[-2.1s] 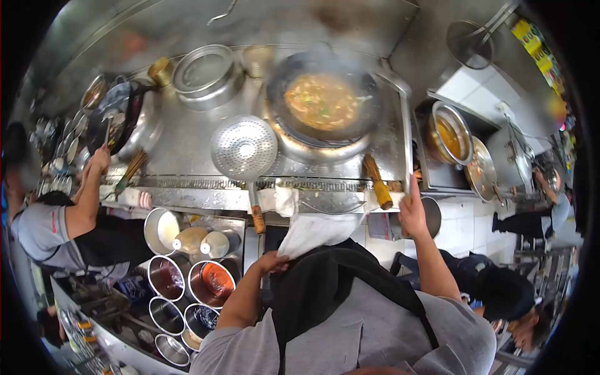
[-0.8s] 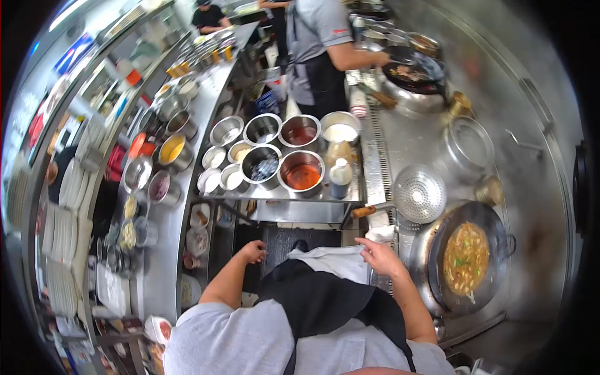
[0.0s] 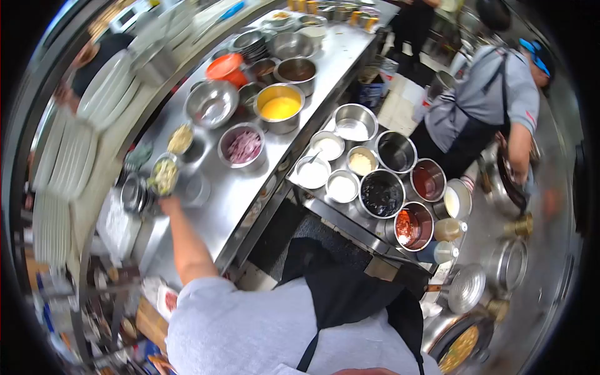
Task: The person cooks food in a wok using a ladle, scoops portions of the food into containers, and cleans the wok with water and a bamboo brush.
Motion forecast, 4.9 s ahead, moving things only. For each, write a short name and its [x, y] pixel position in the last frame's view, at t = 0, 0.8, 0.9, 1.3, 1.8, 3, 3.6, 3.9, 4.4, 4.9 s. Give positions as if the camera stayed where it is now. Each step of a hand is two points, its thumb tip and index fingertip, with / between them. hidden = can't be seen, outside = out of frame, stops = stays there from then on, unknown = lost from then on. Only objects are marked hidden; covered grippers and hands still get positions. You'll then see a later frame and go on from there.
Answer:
black wok: [460, 347] [460, 347] [460, 347] [460, 347] [460, 347] [458, 351] [454, 351] [456, 343] [437, 318] [350, 221]
long steel ladle with wooden handle: hidden outside outside outside outside outside outside outside [474, 374] [444, 261]
small white folded cloth: [428, 309] [428, 309] [428, 309] [428, 309] [430, 311] [442, 353] [429, 356] [423, 356] [360, 366] [286, 314]
left hand: [175, 196]/[165, 196] [296, 152]/[304, 153] [363, 184]/[372, 185] [425, 307]/[433, 308] [426, 314]/[437, 310] [454, 354]/[448, 355] [434, 359]/[435, 359] [428, 361]/[429, 358] outside/[378, 364] [291, 319]/[295, 308]
right hand: [382, 303]/[380, 295] [346, 344]/[348, 338] [342, 348]/[344, 344] [299, 370]/[296, 370] [349, 373]/[346, 371] outside outside outside outside [383, 344]/[388, 337]

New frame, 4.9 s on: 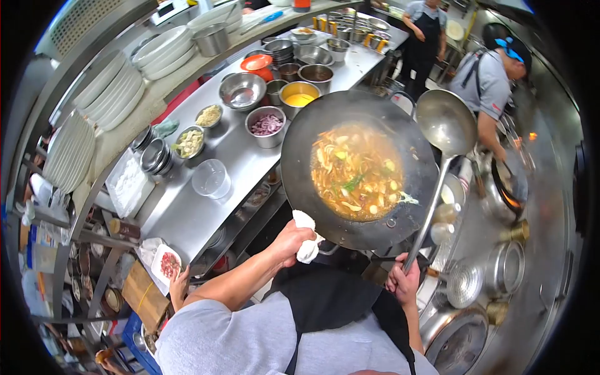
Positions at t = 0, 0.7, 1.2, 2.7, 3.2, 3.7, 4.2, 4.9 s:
black wok: [359, 170] [301, 166] [248, 243] [231, 292] [222, 294] [221, 298] [203, 302] [193, 268]
long steel ladle with wooden handle: [436, 192] [371, 104] [303, 172] [275, 302] [229, 274] [288, 324] outside [229, 305]
small white folded cloth: [307, 238] [322, 245] [323, 308] [299, 323] [291, 321] [285, 311] [265, 319] [245, 302]
left hand: [314, 237]/[316, 230] [326, 235]/[321, 228] [321, 302]/[312, 300] [293, 320]/[294, 322] [284, 319]/[283, 322] [277, 310]/[275, 312] [257, 318]/[257, 320] [234, 301]/[235, 302]
right hand: [397, 267]/[401, 263] [398, 174]/[395, 167] [356, 201]/[335, 189] [322, 260]/[286, 263] [284, 214]/[246, 218] [331, 300]/[300, 288] [283, 322]/[258, 319] [246, 253]/[246, 253]

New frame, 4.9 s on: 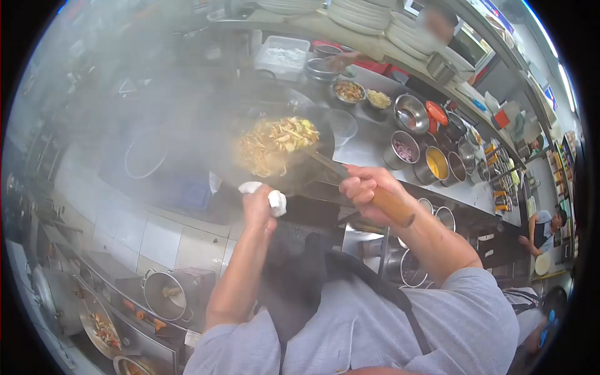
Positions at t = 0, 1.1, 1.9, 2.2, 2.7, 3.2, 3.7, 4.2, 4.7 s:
black wok: [272, 139] [294, 103] [173, 221] [165, 251] [170, 248] [171, 235] [164, 231] [179, 244] [163, 222]
long steel ladle with wooden handle: [328, 163] [385, 152] [260, 202] [209, 205] [218, 241] [211, 235] [209, 214] [189, 273] [190, 235]
small white folded cloth: [270, 198] [293, 164] [210, 284] [207, 296] [209, 295] [209, 282] [210, 271] [219, 282] [205, 271]
left hand: [268, 186]/[269, 188] [292, 150]/[291, 152] [206, 276]/[204, 275] [202, 288]/[202, 291] [203, 286]/[204, 290] [206, 274]/[203, 275] [207, 265]/[201, 263] [217, 277]/[212, 275] [202, 264]/[198, 264]
right hand: [350, 168]/[348, 168] [398, 191]/[398, 164] [313, 248]/[299, 216] [252, 230]/[232, 203] [287, 235]/[252, 232] [262, 244]/[232, 226] [252, 234]/[231, 212] [216, 278]/[205, 266] [222, 248]/[209, 229]

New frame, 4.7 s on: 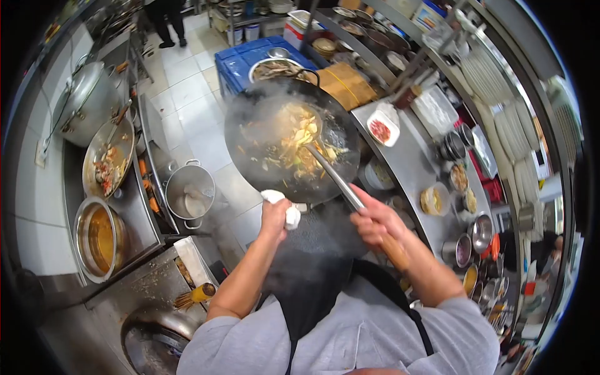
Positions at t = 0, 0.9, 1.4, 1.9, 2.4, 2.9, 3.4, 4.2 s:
black wok: [292, 141] [415, 149] [380, 151] [320, 164] [296, 170] [306, 162] [317, 167] [314, 170]
long steel ladle with wooden handle: [336, 176] [479, 234] [454, 242] [454, 234] [379, 206] [361, 185] [381, 190] [341, 232]
small white folded cloth: [286, 210] [382, 197] [342, 208] [293, 227] [282, 228] [291, 231] [296, 233] [302, 231]
left hand: [289, 202]/[286, 200] [387, 188]/[386, 186] [347, 197]/[345, 198] [296, 216]/[295, 217] [284, 218]/[282, 220] [295, 225]/[291, 220] [301, 226]/[298, 223] [306, 226]/[292, 219]
right hand: [362, 210]/[350, 186] [477, 262]/[479, 243] [437, 269]/[451, 254] [430, 273]/[448, 255] [387, 263]/[394, 230] [379, 234]/[379, 203] [411, 242]/[403, 216] [368, 268]/[360, 243]

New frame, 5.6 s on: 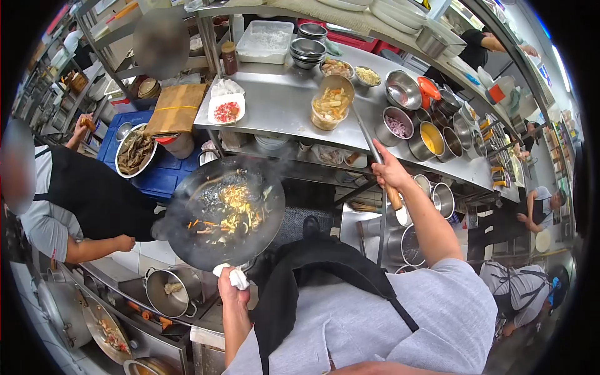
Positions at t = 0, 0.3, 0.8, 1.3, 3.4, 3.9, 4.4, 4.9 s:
black wok: [225, 214] [223, 203] [228, 176] [256, 167] outside outside outside outside
long steel ladle with wooden handle: [366, 134] [375, 132] [381, 129] [354, 114] outside outside outside outside
small white folded cloth: [234, 277] [231, 281] [241, 251] [264, 261] outside outside [324, 367] [329, 337]
left hand: [231, 266]/[230, 268] [229, 271]/[228, 273] [235, 245]/[234, 242] [270, 252]/[267, 246] outside outside outside [336, 346]/[341, 354]
right hand: [374, 169]/[374, 143] [384, 170]/[384, 140] [389, 181]/[393, 152] [416, 176]/[398, 138] [188, 358]/[183, 359] unknown

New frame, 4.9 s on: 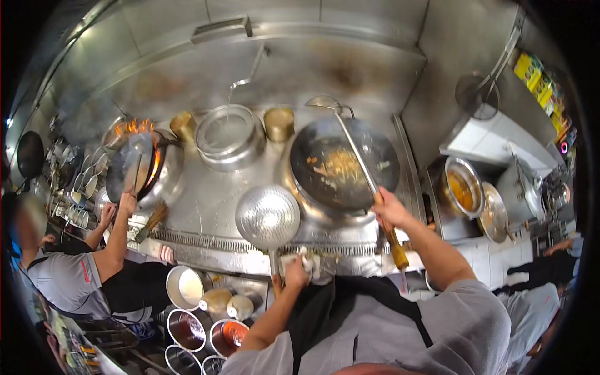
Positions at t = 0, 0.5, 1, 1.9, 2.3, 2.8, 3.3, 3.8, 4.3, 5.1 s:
long steel ladle with wooden handle: [356, 155] [292, 130] [238, 142] [405, 170] [372, 187] [373, 160] [231, 137] [319, 133] [372, 185] [410, 236]
small white folded cloth: [305, 265] [311, 265] [308, 267] [308, 267] [308, 267] [308, 267] [308, 267] [310, 260] [289, 269] [347, 223]
perforated steel skimmer with wooden handle: [267, 217] [267, 217] [267, 218] [272, 190] [365, 170] [245, 193] [267, 219] stops
left hand: [309, 271]/[302, 257] [315, 274]/[297, 256] [288, 300]/[267, 290] [314, 271]/[304, 265] [372, 208]/[370, 210] [290, 278]/[275, 269] [287, 276]/[271, 272] [315, 271]/[302, 255] [302, 269]/[295, 258] [346, 212]/[354, 215]
right hand: [372, 209]/[370, 192] [297, 151]/[293, 138] [237, 146]/[235, 145] [432, 193]/[426, 179] [418, 229]/[408, 208] [409, 209]/[403, 184] [230, 142]/[231, 143] [337, 145]/[329, 135] [396, 232]/[397, 203] [418, 281]/[423, 260]

